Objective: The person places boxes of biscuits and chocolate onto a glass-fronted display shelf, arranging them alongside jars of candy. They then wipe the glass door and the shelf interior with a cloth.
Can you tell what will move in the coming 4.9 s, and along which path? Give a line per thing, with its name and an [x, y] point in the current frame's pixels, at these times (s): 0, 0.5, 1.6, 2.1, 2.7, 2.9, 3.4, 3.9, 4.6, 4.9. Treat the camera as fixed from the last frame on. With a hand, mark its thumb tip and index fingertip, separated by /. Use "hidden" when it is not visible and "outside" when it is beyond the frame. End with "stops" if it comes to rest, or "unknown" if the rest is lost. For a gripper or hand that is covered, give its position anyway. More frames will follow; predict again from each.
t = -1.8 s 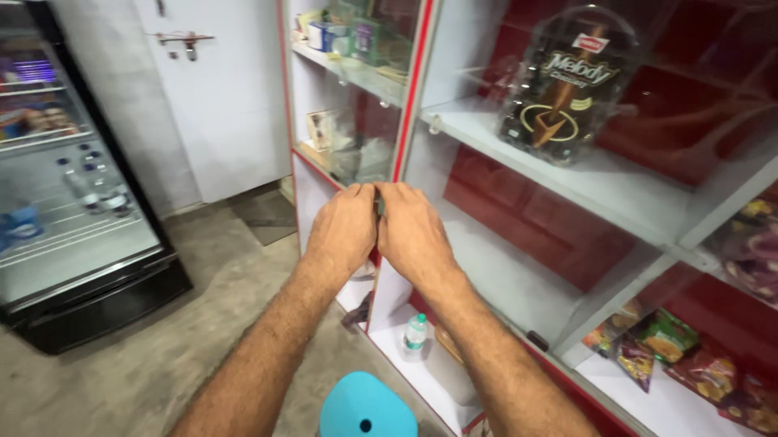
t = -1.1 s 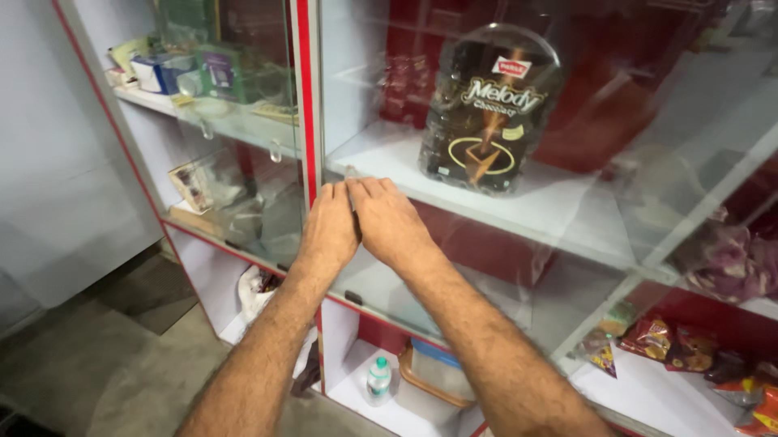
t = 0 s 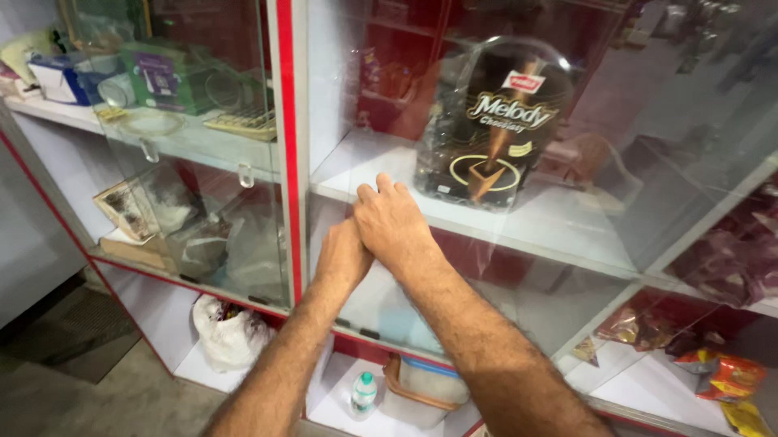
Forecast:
sliding glass door with clear handle: [517, 212] [583, 222] [598, 238] [596, 239] [639, 256] [670, 269] [772, 306] outside stops
plain sliding glass door: [474, 218] [474, 218] [474, 226] [470, 228] [476, 229] [475, 231] [499, 236] [525, 237] [517, 237] [542, 242]
left hand: [372, 232]/[371, 227] [400, 205]/[394, 197] [419, 254]/[384, 194] [393, 222]/[356, 179] [461, 252]/[421, 204] [483, 255]/[449, 211] [550, 296]/[522, 234] [423, 214]/[373, 180] [410, 215]/[404, 206] [423, 218]/[412, 209]
right hand: [367, 217]/[370, 213] [405, 198]/[410, 196] [411, 217]/[426, 214] [413, 216]/[413, 213] [448, 234]/[445, 221] [471, 241]/[463, 221] [542, 268]/[544, 259] [419, 213]/[411, 189] [396, 200]/[396, 178] [413, 204]/[416, 188]

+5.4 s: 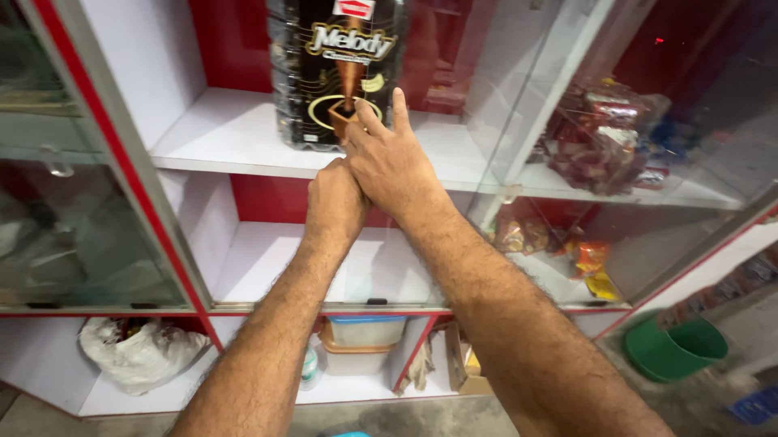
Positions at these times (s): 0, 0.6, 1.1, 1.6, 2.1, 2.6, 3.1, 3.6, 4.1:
sliding glass door with clear handle: [626, 194] [626, 194] [626, 194] [626, 194] [626, 194] [626, 194] [615, 193] [597, 191] [572, 182]
plain sliding glass door: [498, 182] [590, 190] [597, 189] [615, 190] [615, 190] [615, 190] [615, 190] [571, 193] [522, 182]
left hand: [369, 178]/[361, 174] [440, 196]/[442, 187] [455, 198]/[455, 180] [507, 197]/[503, 172] [681, 238]/[715, 206] [768, 209]/outside [752, 200]/outside [727, 203]/[770, 165] [720, 183]/[772, 145]
right hand: [359, 161]/[361, 145] [446, 169]/[454, 162] [455, 172]/[460, 163] [502, 172]/[502, 154] [695, 204]/[719, 176] [742, 181]/outside [733, 167]/[767, 158] [714, 160]/[748, 157] [704, 143]/[672, 148]

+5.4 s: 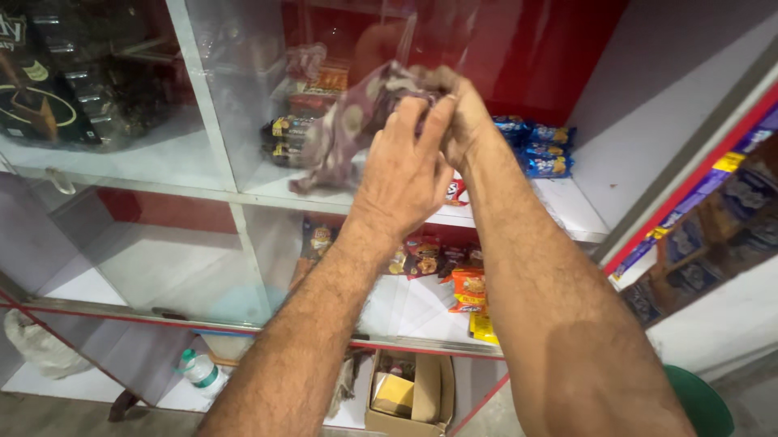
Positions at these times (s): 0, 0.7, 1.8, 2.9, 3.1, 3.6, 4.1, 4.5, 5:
pink and cream patterned cloth: [355, 125] [408, 118] outside [52, 117] [84, 122] [184, 143] [237, 154] [244, 157] [260, 160]
sliding glass door with clear handle: [237, 188] [237, 188] [138, 189] [106, 185] [124, 191] [228, 208] [276, 217] [268, 217] [262, 215]
plain sliding glass door: [261, 192] [261, 192] [261, 192] [242, 190] [258, 196] [333, 208] [363, 217] [350, 217] [331, 217]
left hand: [441, 159]/[450, 97] [403, 142]/[405, 95] [10, 183]/outside [9, 178]/[6, 163] [29, 177]/[24, 170] [147, 208]/[142, 189] [195, 213]/[190, 199] [209, 220]/[206, 202] [218, 228]/[223, 204]
right hand: [434, 64]/[412, 73] [427, 69]/[416, 78] outside outside/[6, 145] [18, 153]/[34, 145] [126, 174]/[138, 161] [182, 182]/[193, 174] [185, 183]/[196, 174] [204, 189]/[217, 170]

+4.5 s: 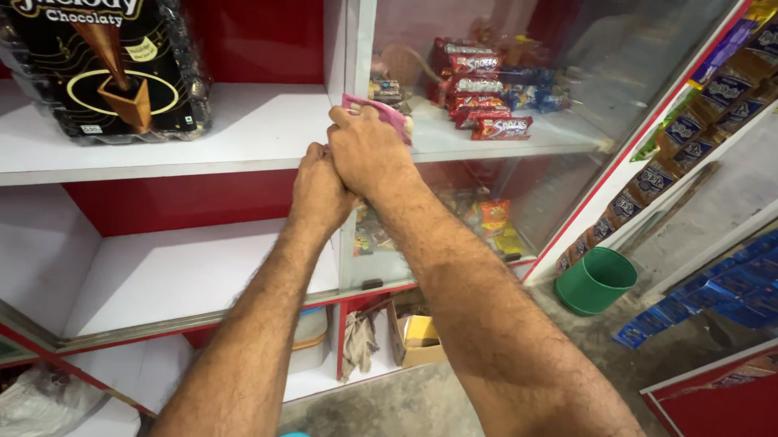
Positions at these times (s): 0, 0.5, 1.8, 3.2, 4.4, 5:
Melody candy jar with red lid: [107, 46] [107, 46] [107, 46] [114, 26] [126, 18] [99, 26]
pink and cream patterned cloth: [382, 115] [389, 117] [61, 72] [156, 70] [164, 71] [190, 84]
sliding glass door with clear handle: [480, 152] [484, 151] [454, 150] stops
plain sliding glass door: [489, 152] [493, 152] [457, 148] stops
left hand: [362, 180]/[352, 164] [370, 186]/[366, 164] [31, 86]/outside [38, 42]/[10, 54] outside/[22, 72] outside
right hand: [339, 148]/[341, 139] [347, 153]/[350, 133] [61, 91]/[86, 46] [117, 56]/[181, 45] [135, 47]/[193, 46] [172, 40]/[199, 33]

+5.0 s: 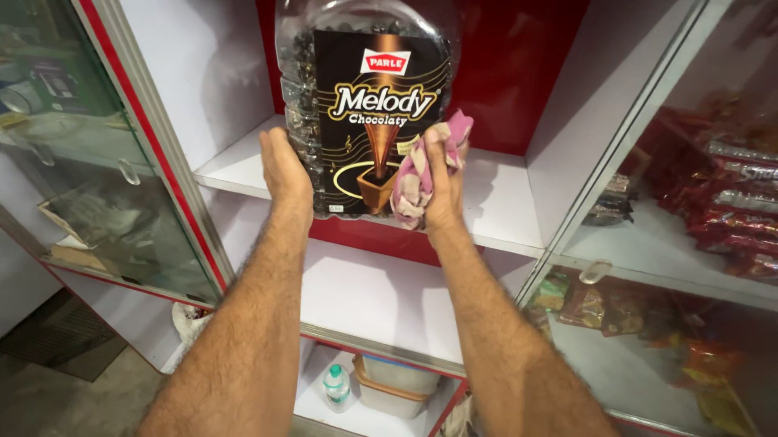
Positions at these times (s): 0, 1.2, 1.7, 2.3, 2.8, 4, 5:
Melody candy jar with red lid: [371, 103] [368, 95] [365, 88] outside hidden hidden hidden
pink and cream patterned cloth: [428, 170] [424, 173] [423, 175] [114, 242] hidden hidden hidden
left hand: [272, 126]/[287, 126] [273, 118]/[308, 125] [271, 123]/[304, 133] outside unknown
right hand: [435, 140]/[449, 123] [432, 136]/[412, 141] [430, 139]/[420, 136] [88, 195]/[100, 206] unknown

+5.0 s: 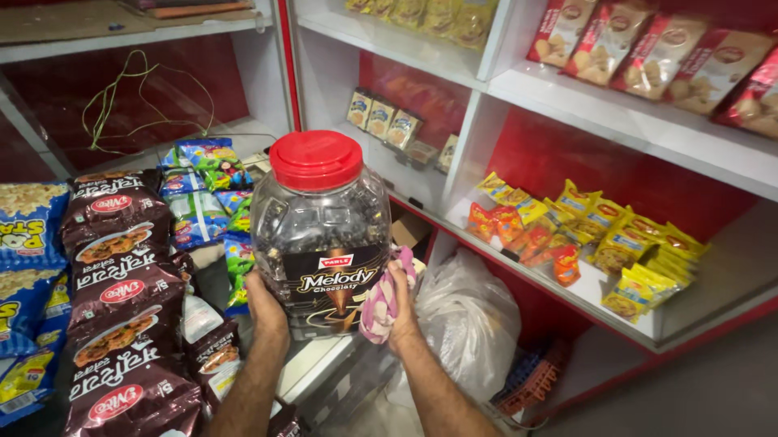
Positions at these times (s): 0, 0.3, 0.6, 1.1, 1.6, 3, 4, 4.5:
Melody candy jar with red lid: [321, 240] [317, 229] [321, 223] [317, 208] [308, 198] [308, 198] hidden hidden
pink and cream patterned cloth: [385, 299] [371, 280] [364, 271] [349, 271] [314, 190] hidden hidden hidden
left hand: [254, 273]/[274, 261] [247, 259]/[268, 249] [255, 252]/[274, 253] [290, 253]/[261, 238] [298, 187]/[282, 147] unknown
right hand: [397, 268]/[380, 261] [386, 251]/[364, 252] [370, 257]/[378, 237] [359, 232]/[375, 241] [330, 205]/[317, 181] unknown

